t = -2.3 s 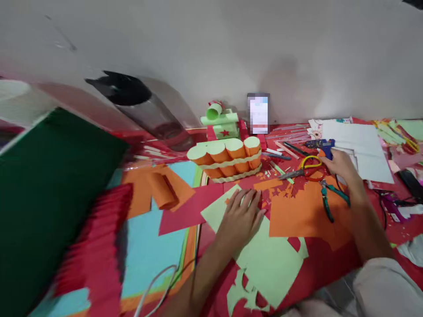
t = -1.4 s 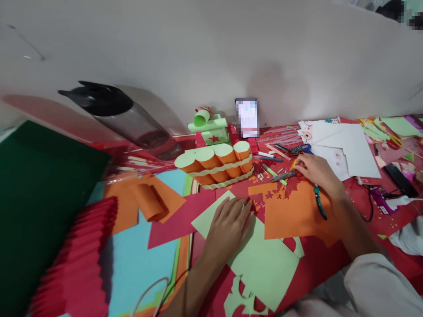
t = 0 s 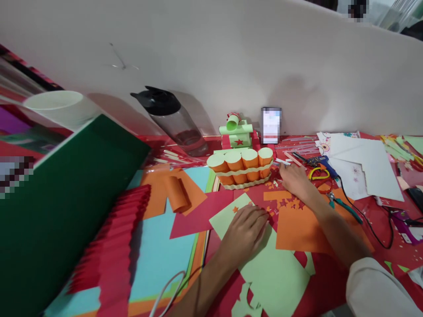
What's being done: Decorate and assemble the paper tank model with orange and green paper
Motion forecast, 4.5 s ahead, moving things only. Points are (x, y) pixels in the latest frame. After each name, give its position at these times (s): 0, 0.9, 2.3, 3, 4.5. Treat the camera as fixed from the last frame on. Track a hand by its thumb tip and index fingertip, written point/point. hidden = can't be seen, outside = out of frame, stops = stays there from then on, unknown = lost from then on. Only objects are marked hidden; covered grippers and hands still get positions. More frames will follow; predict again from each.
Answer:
light green pen: hidden (270, 201) (294, 196) (281, 194) (281, 195)
left hand: (265, 222)/(269, 217) (257, 215)/(262, 201) (265, 211)/(264, 206) (270, 217)/(265, 204) (268, 216)/(266, 203)
right hand: (286, 178)/(281, 166) (269, 207)/(263, 205) (289, 194)/(280, 189) (271, 195)/(269, 195) (271, 199)/(274, 200)

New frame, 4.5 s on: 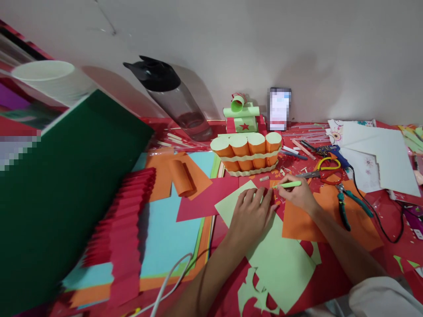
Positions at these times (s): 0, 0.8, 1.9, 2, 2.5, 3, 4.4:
light green pen: (288, 184) (292, 182) (294, 182) (292, 182) (293, 182) (296, 180) (294, 178)
left hand: (274, 204)/(272, 191) (273, 203)/(272, 190) (272, 203)/(272, 190) (272, 203)/(272, 189) (272, 202)/(272, 190) (241, 186)/(249, 178) (262, 182)/(267, 180)
right hand: (278, 188)/(281, 189) (281, 183)/(283, 185) (281, 182)/(283, 185) (281, 181)/(282, 184) (282, 186)/(284, 187) (283, 178)/(284, 179) (286, 176)/(287, 178)

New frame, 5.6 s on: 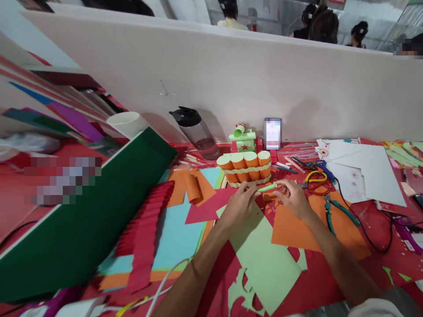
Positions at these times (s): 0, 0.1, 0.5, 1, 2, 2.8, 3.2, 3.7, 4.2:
light green pen: (266, 188) (261, 187) (258, 188) (251, 189) stops
left hand: (257, 191)/(259, 196) (253, 190)/(254, 194) (251, 193)/(253, 192) (258, 203)/(265, 198) (256, 202)/(267, 192) (255, 202)/(266, 194) (255, 204)/(266, 194) (255, 204)/(266, 194) (262, 196)/(266, 191)
right hand: (274, 191)/(274, 185) (274, 194)/(275, 184) (275, 198)/(274, 189) (277, 197)/(274, 191) (277, 195)/(271, 194) (273, 196)/(272, 195) (273, 195)/(271, 197) (274, 195)/(271, 198) (271, 197)/(268, 200)

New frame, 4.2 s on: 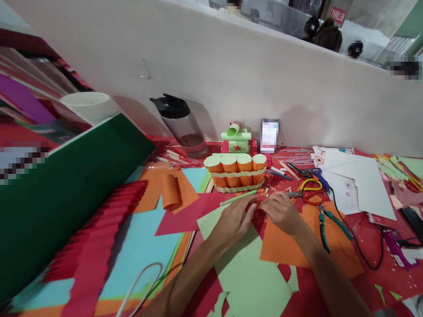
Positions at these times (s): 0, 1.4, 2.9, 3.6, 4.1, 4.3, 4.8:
orange paper strip: (261, 202) (268, 194) (264, 190) (272, 192) (274, 198) (272, 201) (267, 194)
left hand: (255, 206)/(259, 199) (255, 204)/(256, 202) (257, 210)/(263, 206) (261, 210)/(261, 202) (261, 213)/(260, 202) (261, 213)/(260, 204) (258, 210)/(256, 202)
right hand: (264, 206)/(259, 209) (268, 197)/(269, 199) (262, 201)/(266, 202) (264, 198)/(268, 200) (264, 199)/(267, 195) (264, 201)/(266, 200) (314, 191)/(308, 187)

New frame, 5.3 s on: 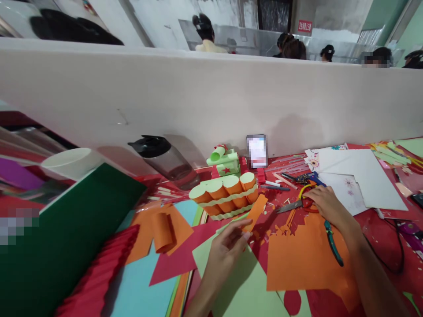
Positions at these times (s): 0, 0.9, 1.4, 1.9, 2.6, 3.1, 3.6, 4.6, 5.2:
orange paper strip: (256, 211) (250, 208) (258, 183) (264, 175) (267, 176) (268, 177) (262, 176) stops
scissors with yellow and red handles: (300, 203) (323, 187) (303, 202) (283, 220) (283, 214) stops
left hand: (251, 231)/(251, 223) (246, 230)/(244, 219) (255, 204)/(253, 191) (263, 194)/(259, 180) (266, 197)/(258, 191) (264, 193)/(261, 192) (264, 194)/(258, 192) (265, 195)/(256, 189) (265, 195)/(256, 189)
right hand: (318, 200)/(303, 197) (332, 192)/(325, 183) (302, 221)/(298, 209) (275, 229)/(279, 226) (276, 229)/(278, 223) (275, 230)/(282, 226) stops

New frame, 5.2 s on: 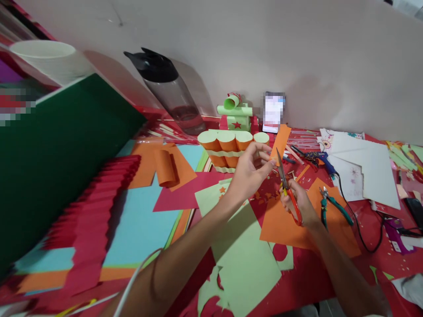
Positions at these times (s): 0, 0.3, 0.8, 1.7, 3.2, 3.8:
orange paper strip: (281, 143) (280, 143) (279, 144) (281, 142) (265, 152) (264, 152)
left hand: (279, 162)/(270, 153) (278, 162)/(270, 153) (278, 162)/(270, 153) (278, 162)/(270, 154) (282, 162)/(278, 168) (282, 162)/(278, 169)

